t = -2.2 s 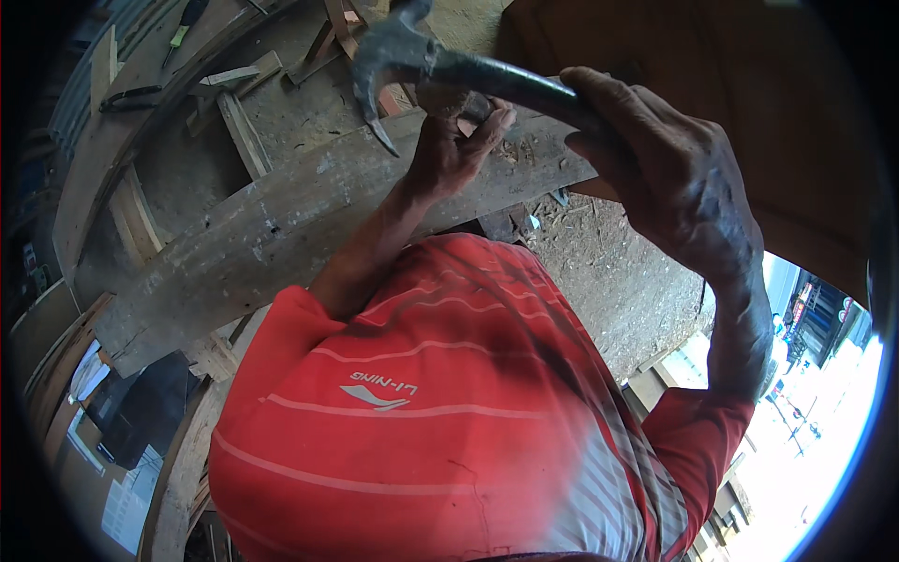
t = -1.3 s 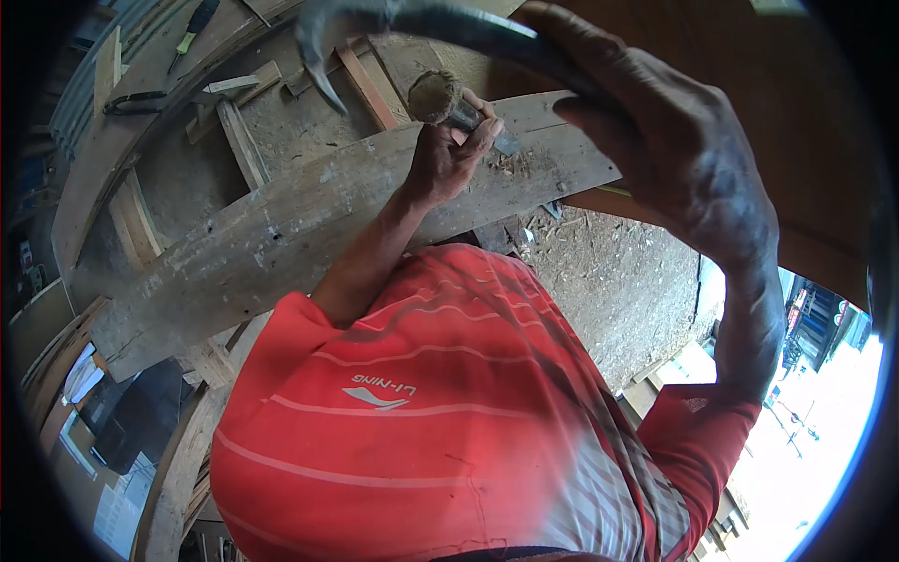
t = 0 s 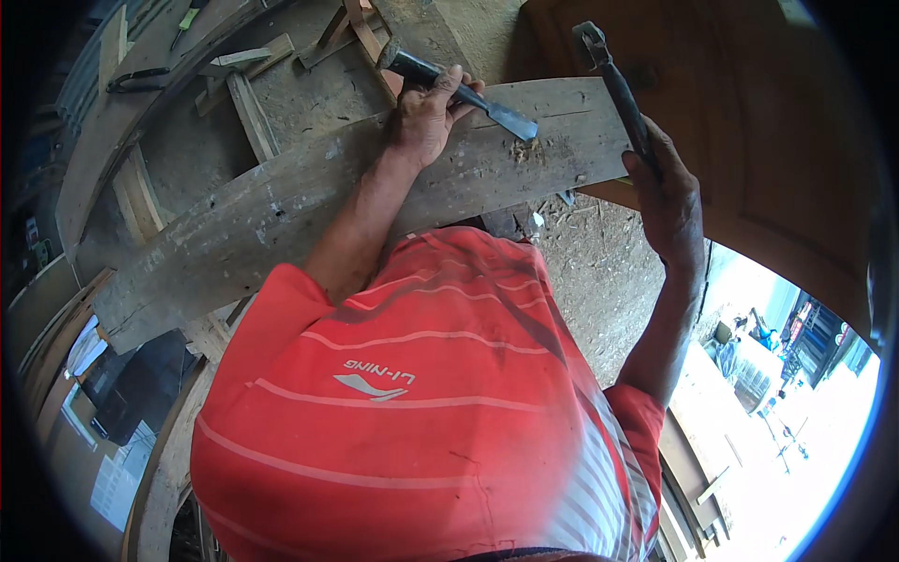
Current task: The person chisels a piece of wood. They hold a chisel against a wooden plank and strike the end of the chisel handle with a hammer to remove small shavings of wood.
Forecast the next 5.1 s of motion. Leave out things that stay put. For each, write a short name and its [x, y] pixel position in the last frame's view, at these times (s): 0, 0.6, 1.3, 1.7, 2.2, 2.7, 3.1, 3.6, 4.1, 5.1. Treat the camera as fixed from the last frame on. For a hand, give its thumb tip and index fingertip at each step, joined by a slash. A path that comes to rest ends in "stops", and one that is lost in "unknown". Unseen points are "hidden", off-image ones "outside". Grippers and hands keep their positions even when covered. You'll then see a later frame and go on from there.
claw hammer with black handle: [627, 108] [610, 213] [598, 217] [593, 215] [594, 217] [604, 221] [607, 221] [623, 220] [665, 301] [670, 295]
wood chisel with dark handle: [461, 94] [530, 129] [514, 129] [549, 93] [507, 75] [582, 272] [598, 235] [604, 229] [609, 193] [612, 198]
left hand: [457, 72]/[460, 76] [535, 142]/[523, 121] [516, 150]/[525, 123] [563, 117]/[559, 90] [537, 108]/[530, 69] [586, 310]/[615, 301] [604, 284]/[633, 265] [621, 273]/[633, 250] [613, 218]/[625, 203] [629, 222]/[635, 206]
right hand: [628, 157]/[639, 121] [599, 223]/[602, 213] [586, 222]/[587, 217] [582, 222]/[582, 219] [584, 223]/[577, 222] [594, 234]/[594, 225] [573, 268]/[576, 261] [587, 274]/[583, 277] [635, 297]/[637, 291] [657, 300]/[654, 295]

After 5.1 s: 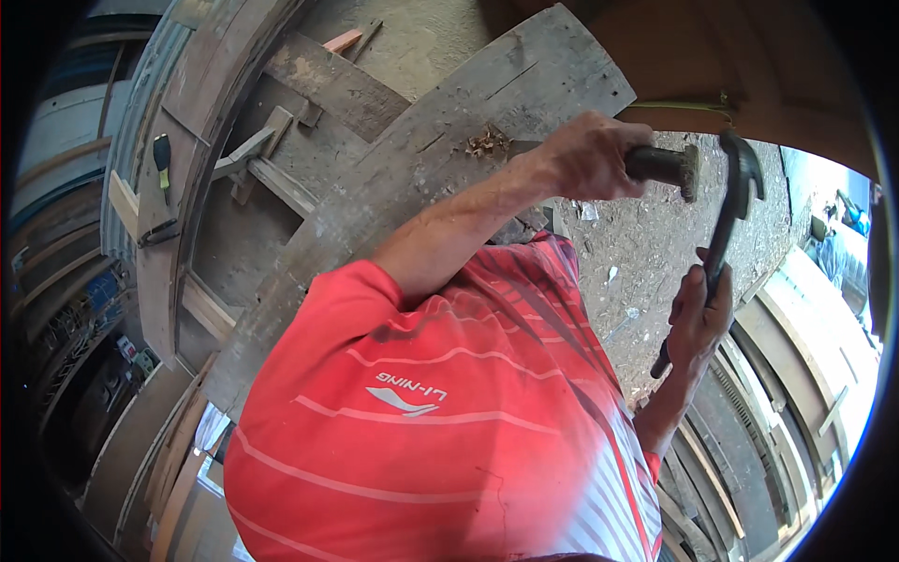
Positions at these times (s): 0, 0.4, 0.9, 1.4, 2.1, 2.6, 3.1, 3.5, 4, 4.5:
claw hammer with black handle: [716, 253] [714, 250] [735, 259] [732, 258] [661, 249] [642, 263] [636, 255] [629, 248] [637, 238] [623, 204]
wood chisel with dark handle: [611, 159] [615, 155] [619, 149] [620, 152] [581, 177] [518, 199] [427, 81] [423, 86] [396, 137] [395, 176]
left hand: [641, 181]/[641, 159] [646, 174]/[647, 154] [648, 169]/[648, 152] [649, 172]/[650, 153] [610, 200]/[611, 190] [567, 207]/[563, 183] [466, 78]/[436, 69] [423, 54]/[418, 28] [409, 129]/[397, 115] [389, 172]/[369, 163]
right hand: [699, 266]/[700, 255] [699, 266]/[697, 257] [725, 262]/[713, 260] [710, 252]/[699, 260] [654, 248]/[643, 260] [636, 259]/[627, 273] [628, 251]/[621, 266] [622, 247]/[617, 266] [626, 235]/[624, 252] [610, 219]/[614, 221]

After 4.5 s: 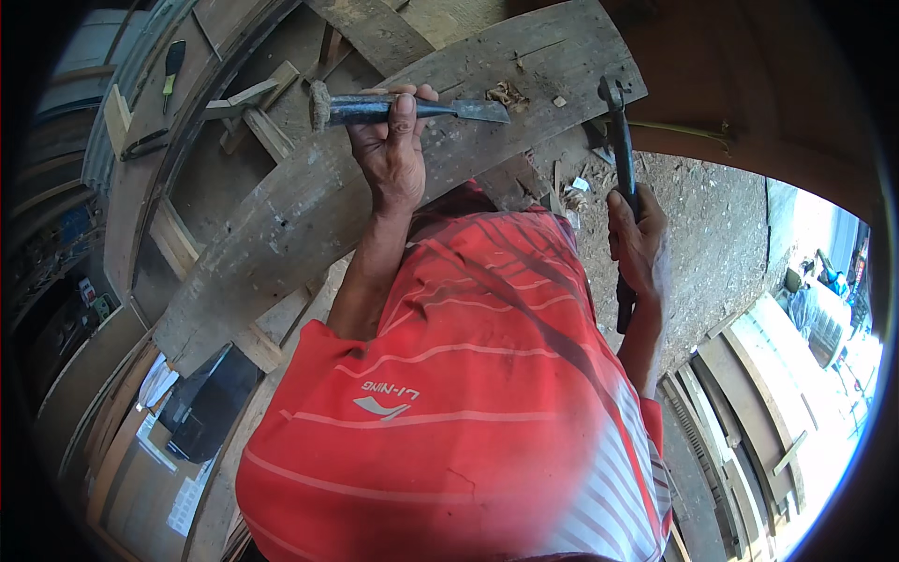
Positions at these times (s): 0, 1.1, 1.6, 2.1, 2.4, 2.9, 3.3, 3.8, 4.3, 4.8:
claw hammer with black handle: [625, 183] [456, 104] [399, 95] [406, 95] [492, 40] [647, 75] [656, 159] [653, 189] [637, 180] [634, 183]
wood chisel with dark handle: [410, 108] [427, 121] [431, 115] [434, 123] [430, 131] [432, 137] [427, 124] [390, 50] [474, 34] outside
left hand: [406, 102]/[388, 92] [468, 105]/[462, 105] [469, 110]/[464, 103] [471, 120]/[465, 109] [444, 128]/[434, 112] [424, 135]/[421, 120] [416, 111]/[428, 106] [445, 56]/[444, 30] [520, 65]/[494, 24] outside
right hand: [612, 193]/[612, 202] [488, 116]/[420, 59] [471, 116]/[386, 58] [483, 125]/[411, 76] [526, 83]/[486, 24] [635, 88]/[635, 66] [645, 163]/[641, 162] [641, 190]/[636, 194] [625, 184]/[621, 186] [621, 185]/[618, 180]

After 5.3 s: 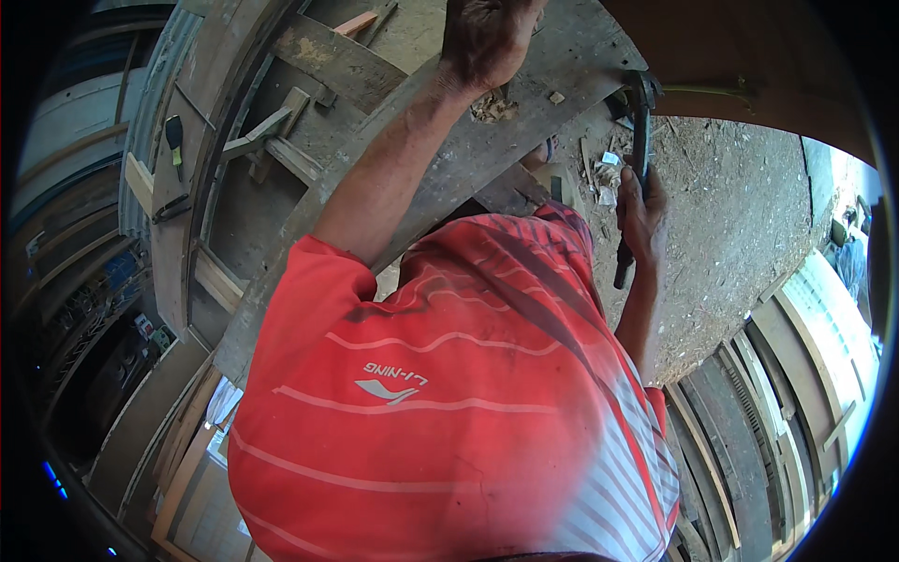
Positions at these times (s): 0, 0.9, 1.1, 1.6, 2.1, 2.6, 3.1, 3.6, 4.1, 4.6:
claw hammer with black handle: [641, 163] [629, 162] [626, 160] [627, 160] [623, 161] [605, 149] [612, 146] [624, 158] [683, 89] [719, 53]
wood chisel with dark handle: [467, 20] [527, 42] [527, 41] [522, 31] [506, 27] [504, 26] [515, 28] [517, 18] [548, 29] [544, 26]
left hand: outside outside outside outside outside outside/[515, 3] outside/[535, 11] outside/[552, 9] [597, 14]/[585, 17] outside
right hand: [626, 169]/[621, 167] [614, 169]/[614, 166] [612, 168]/[611, 170] [611, 168]/[611, 172] [608, 169]/[609, 173] [596, 167]/[600, 165] [600, 168]/[607, 171] [611, 166]/[613, 170] [676, 106]/[682, 84] [708, 72]/[712, 58]

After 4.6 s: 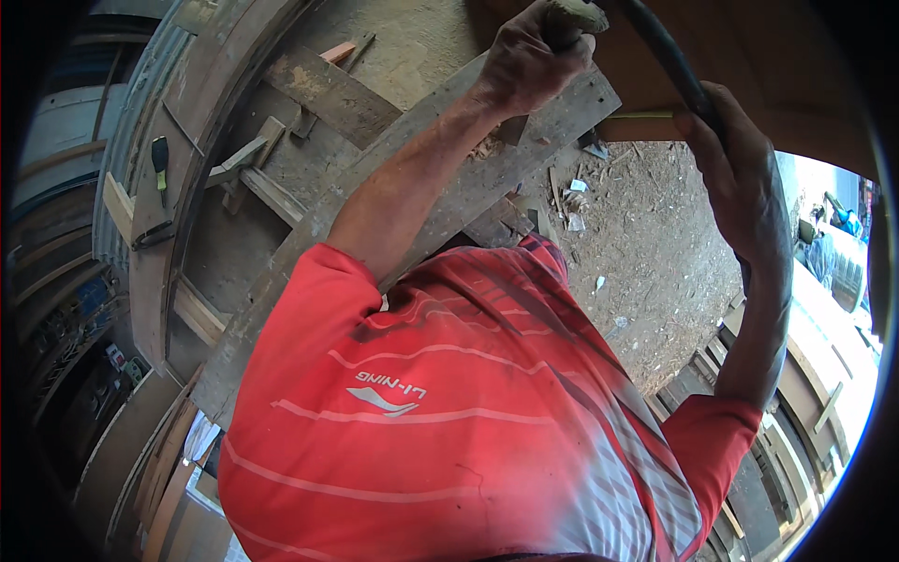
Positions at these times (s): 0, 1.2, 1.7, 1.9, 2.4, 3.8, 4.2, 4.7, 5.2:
claw hammer with black handle: [700, 101] [686, 106] [705, 114] [703, 113] [659, 82] [660, 170] [605, 192] [593, 194] [587, 193]
wood chisel with dark handle: [541, 70] [531, 63] [531, 63] [528, 62] [521, 59] [443, 75] [450, 117] [444, 115] [441, 113]
left hand: [587, 43]/[595, 27] [583, 19]/[581, 4] [594, 30]/[591, 10] [587, 21]/[581, 2] [561, 36]/[556, 17] [505, 85]/[478, 64] [489, 140]/[456, 98] [483, 137]/[457, 91] [481, 134]/[463, 96]
right hand: [689, 119]/[692, 104] [680, 120]/[679, 109] [692, 126]/[690, 112] [688, 129]/[687, 112] [662, 99]/[655, 55] [645, 181]/[649, 174] [592, 203]/[597, 199] [580, 200]/[586, 198] [576, 199]/[580, 198]

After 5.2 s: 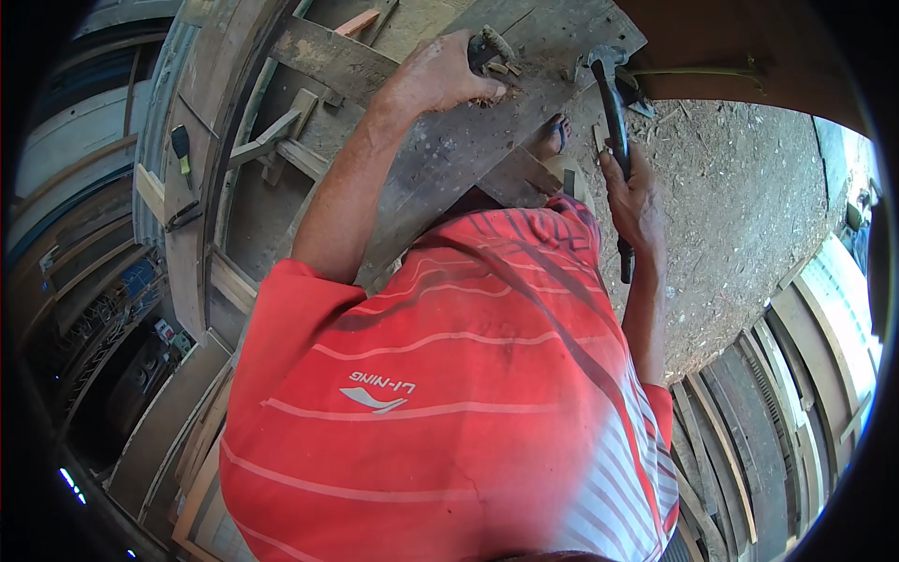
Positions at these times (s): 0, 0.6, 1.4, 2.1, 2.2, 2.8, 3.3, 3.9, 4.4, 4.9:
claw hammer with black handle: [620, 148] [619, 146] [618, 145] [651, 158] [663, 164] [684, 208] [716, 233] [716, 222] [702, 199] [789, 142]
wood chisel with dark handle: [449, 70] [454, 72] [446, 71] [588, 191] [596, 180] [587, 154] [611, 128] [623, 99] [606, 74] [597, 53]
left hand: [494, 87]/[473, 51] [491, 85]/[473, 51] [486, 84]/[466, 54] [635, 261]/[652, 217] [642, 255]/[660, 212] [637, 199]/[638, 179] [662, 162]/[661, 142] [678, 126]/[668, 92] [680, 88]/[660, 58] [664, 42]/[639, 16]
right hand: [606, 154]/[613, 153] [603, 154]/[610, 158] [603, 154]/[611, 158] [626, 205]/[636, 185] [629, 212]/[642, 190] [665, 215]/[663, 202] [700, 230]/[697, 216] [701, 219]/[696, 207] [686, 198]/[684, 182] [740, 146]/[740, 131]

